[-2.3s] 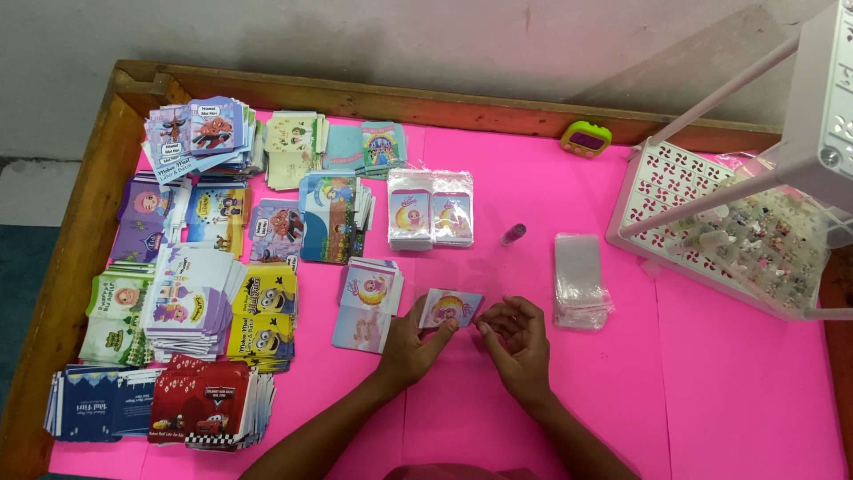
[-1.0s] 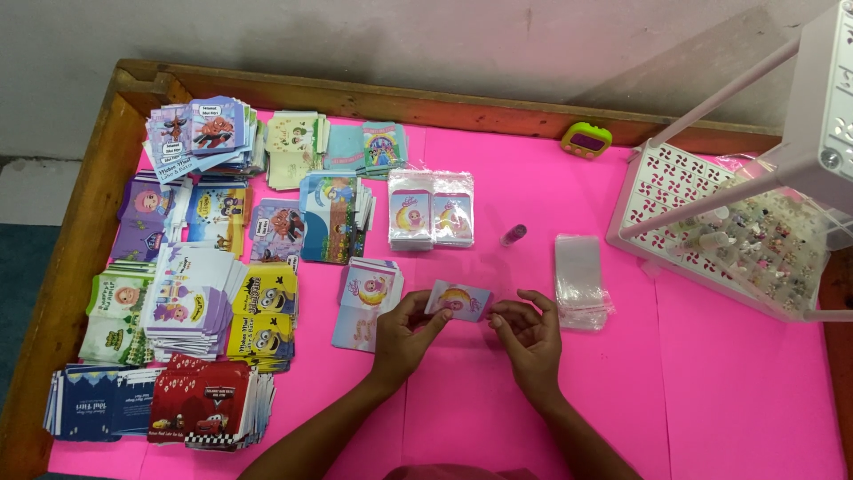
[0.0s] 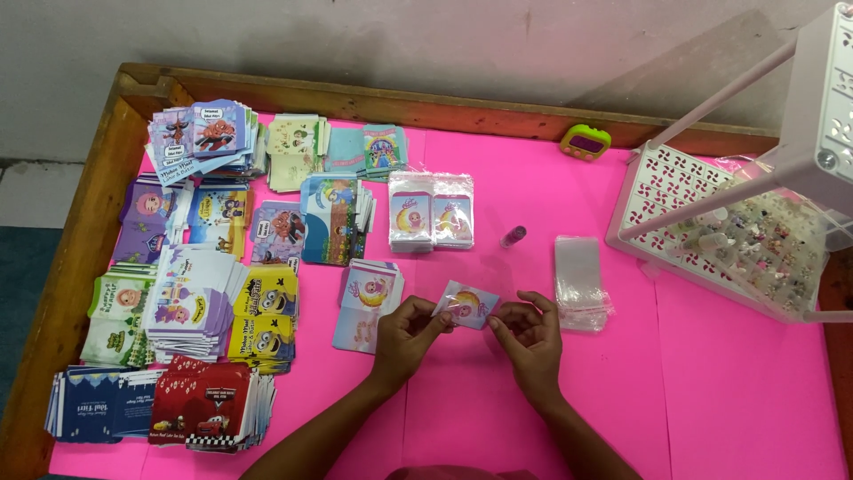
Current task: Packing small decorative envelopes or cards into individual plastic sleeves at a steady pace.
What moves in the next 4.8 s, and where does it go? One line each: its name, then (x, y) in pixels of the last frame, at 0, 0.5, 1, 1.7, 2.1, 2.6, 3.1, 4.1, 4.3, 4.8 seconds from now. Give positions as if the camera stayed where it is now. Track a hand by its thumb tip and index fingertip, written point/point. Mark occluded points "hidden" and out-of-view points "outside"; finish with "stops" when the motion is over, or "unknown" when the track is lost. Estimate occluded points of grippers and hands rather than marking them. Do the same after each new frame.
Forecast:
moon-print envelope in clear sleeve: (467, 305) (465, 301) (472, 300) (466, 311) (476, 304) (469, 305) (471, 285) (448, 220) stops
left hand: (449, 319)/(444, 316) (445, 312)/(443, 306) (444, 313)/(447, 303) (467, 340)/(463, 327) (462, 329)/(459, 306) (453, 313)/(454, 314) (459, 317)/(435, 283) (461, 339)/(457, 339) stops
right hand: (493, 324)/(519, 296) (492, 326)/(518, 298) (504, 316)/(529, 290) (494, 324)/(490, 320) (490, 322)/(491, 320) (487, 318)/(487, 313) (490, 313)/(501, 303) (466, 247)/(465, 240) (464, 245)/(459, 240) (454, 247)/(455, 239)

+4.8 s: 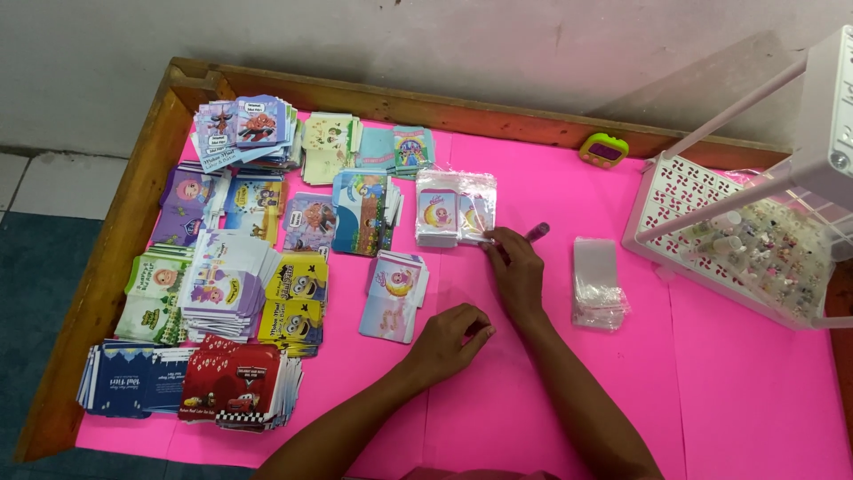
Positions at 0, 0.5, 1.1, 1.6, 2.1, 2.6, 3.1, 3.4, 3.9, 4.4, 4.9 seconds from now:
moon-print envelope blank with white back: (392, 299) (392, 299) (391, 298) (391, 300) (451, 290) (472, 301) stops
purple glue stick: (536, 233) (536, 233) (536, 233) (536, 233) (536, 233) (536, 233) (544, 279) (517, 334) (515, 342) (507, 304) (501, 297)
left hand: (490, 326)/(488, 326) (482, 327)/(480, 326) (398, 266)/(398, 252) (395, 256)/(399, 251) (452, 312)/(451, 315) (492, 345)/(493, 320) (483, 339)/(492, 318) (476, 323)/(483, 308) stops
right hand: (483, 243)/(485, 235) (489, 275)/(501, 256) (495, 313)/(501, 297) (494, 314)/(499, 299) (503, 309)/(505, 295) (538, 253)/(566, 236) (530, 281)/(541, 272) (505, 336)/(515, 316) (499, 331)/(508, 326) (495, 295)/(502, 291) (489, 289)/(496, 288)

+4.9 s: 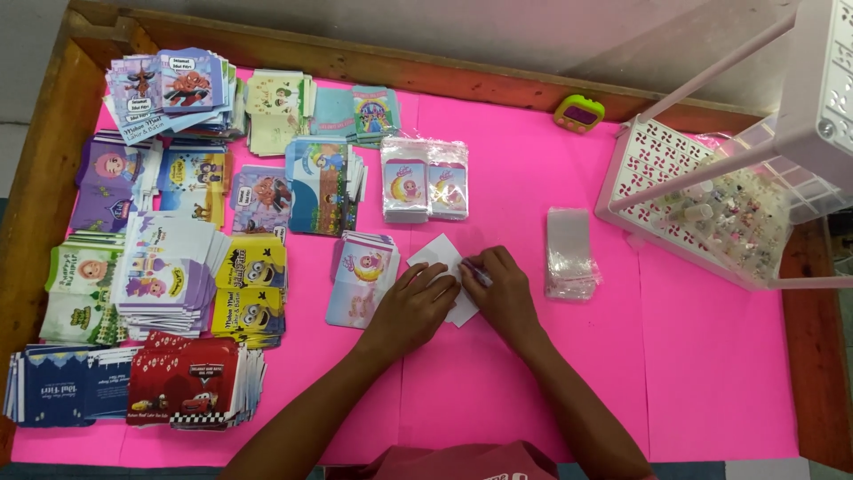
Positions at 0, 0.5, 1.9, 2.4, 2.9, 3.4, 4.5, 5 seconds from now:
purple glue stick: (476, 273) (473, 326) (472, 270) (470, 330) (466, 332) (476, 276) (491, 310) (482, 294)
right hand: (464, 267)/(471, 266) (465, 322)/(468, 317) (460, 263)/(468, 259) (459, 326)/(461, 324) (454, 330)/(457, 327) (460, 270)/(470, 266) (475, 306)/(484, 302) (472, 291)/(480, 288)

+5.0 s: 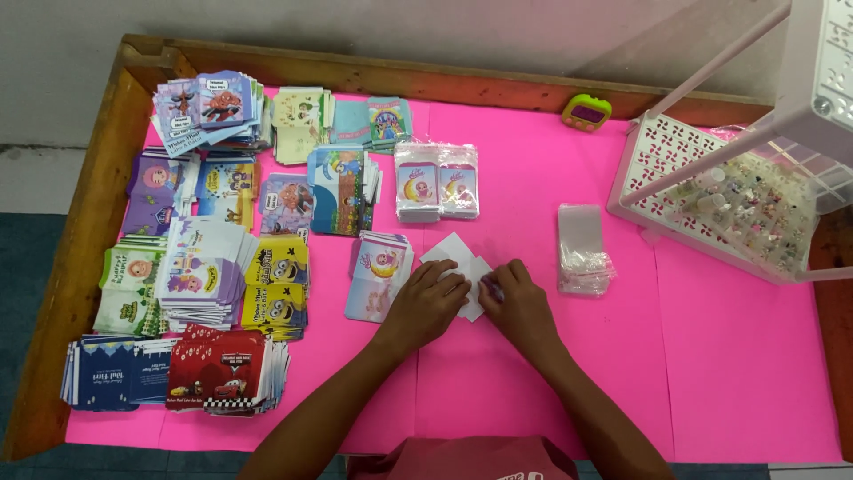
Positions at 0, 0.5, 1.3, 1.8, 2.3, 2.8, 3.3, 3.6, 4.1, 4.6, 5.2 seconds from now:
purple glue stick: (493, 289) (484, 273) (503, 296) (485, 271) (485, 266) (482, 322) (496, 294) (486, 275) (486, 281) (488, 322) (494, 280)
right hand: (482, 286)/(491, 283) (474, 273)/(485, 269) (487, 294)/(498, 291) (477, 269)/(485, 266) (476, 264)/(484, 260) (469, 319)/(475, 314) (483, 295)/(492, 290) (476, 273)/(485, 270) (476, 277)/(484, 275) (470, 322)/(477, 312) (482, 278)/(491, 275)

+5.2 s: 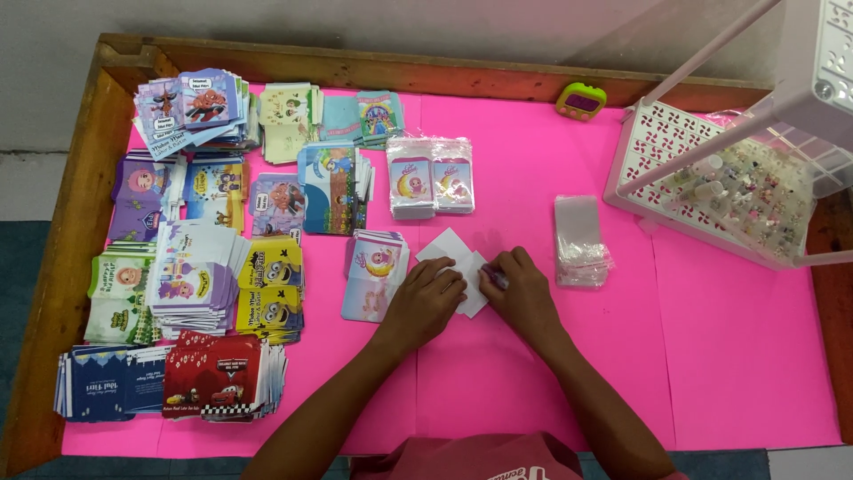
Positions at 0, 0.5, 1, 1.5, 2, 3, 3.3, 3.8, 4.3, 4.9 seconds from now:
moon-print envelope blank with white back: (456, 272) (455, 272) (457, 271) (456, 272) (460, 274) (476, 283) (477, 284) (476, 279) stops
purple glue stick: (494, 276) (490, 269) (496, 304) (495, 303) (519, 260) (530, 197) (539, 196) stops
left hand: (463, 292)/(464, 284) (463, 292)/(463, 286) (463, 293)/(465, 284) (463, 293)/(465, 286) (458, 296)/(473, 288) (474, 340)/(477, 298) (473, 330)/(475, 298) (467, 316)/(474, 297) (462, 306)/(476, 296) (457, 308)/(474, 295)
right hand: (482, 274)/(491, 270) (477, 267)/(487, 264) (485, 302)/(491, 298) (478, 303)/(486, 298) (497, 256)/(506, 244) (519, 204)/(543, 179) (530, 205)/(551, 177) (512, 257)/(543, 236) (485, 311)/(490, 299) (495, 312)/(502, 298)

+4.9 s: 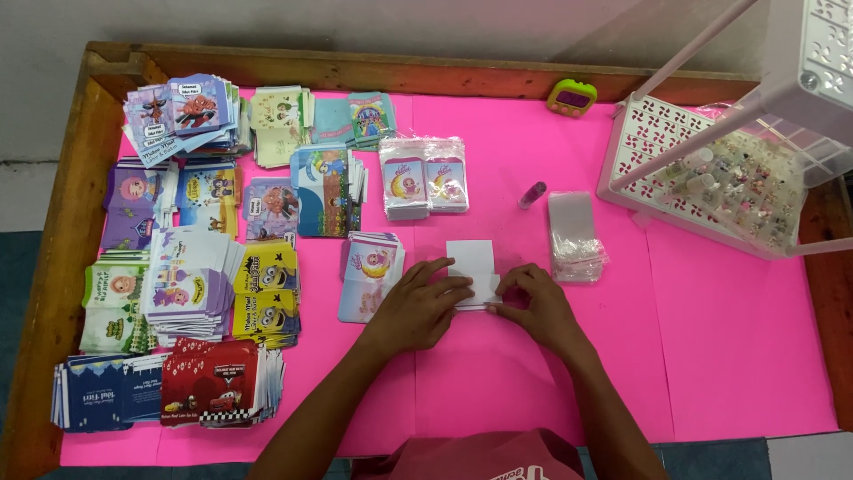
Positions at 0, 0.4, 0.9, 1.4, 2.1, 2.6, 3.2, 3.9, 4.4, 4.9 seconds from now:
moon-print envelope blank with white back: (472, 276) (470, 277) (470, 276) (470, 276) (471, 274) (470, 275) (471, 274) (472, 276) (470, 269) (456, 288)
left hand: (453, 308)/(469, 295) (448, 309)/(468, 293) (445, 313)/(471, 292) (446, 313)/(470, 292) (454, 309)/(458, 309) (451, 322)/(452, 314) (454, 321)/(450, 317) (469, 336)/(461, 308) (459, 306)/(475, 282) (471, 297)/(472, 282)
right hand: (491, 311)/(498, 296) (496, 290)/(500, 278) (463, 316)/(471, 329) (467, 317)/(477, 328) (498, 311)/(509, 323) (461, 315)/(471, 330) (495, 315)/(507, 328) (495, 311)/(507, 324) (491, 303)/(511, 279) (485, 281)/(486, 259)

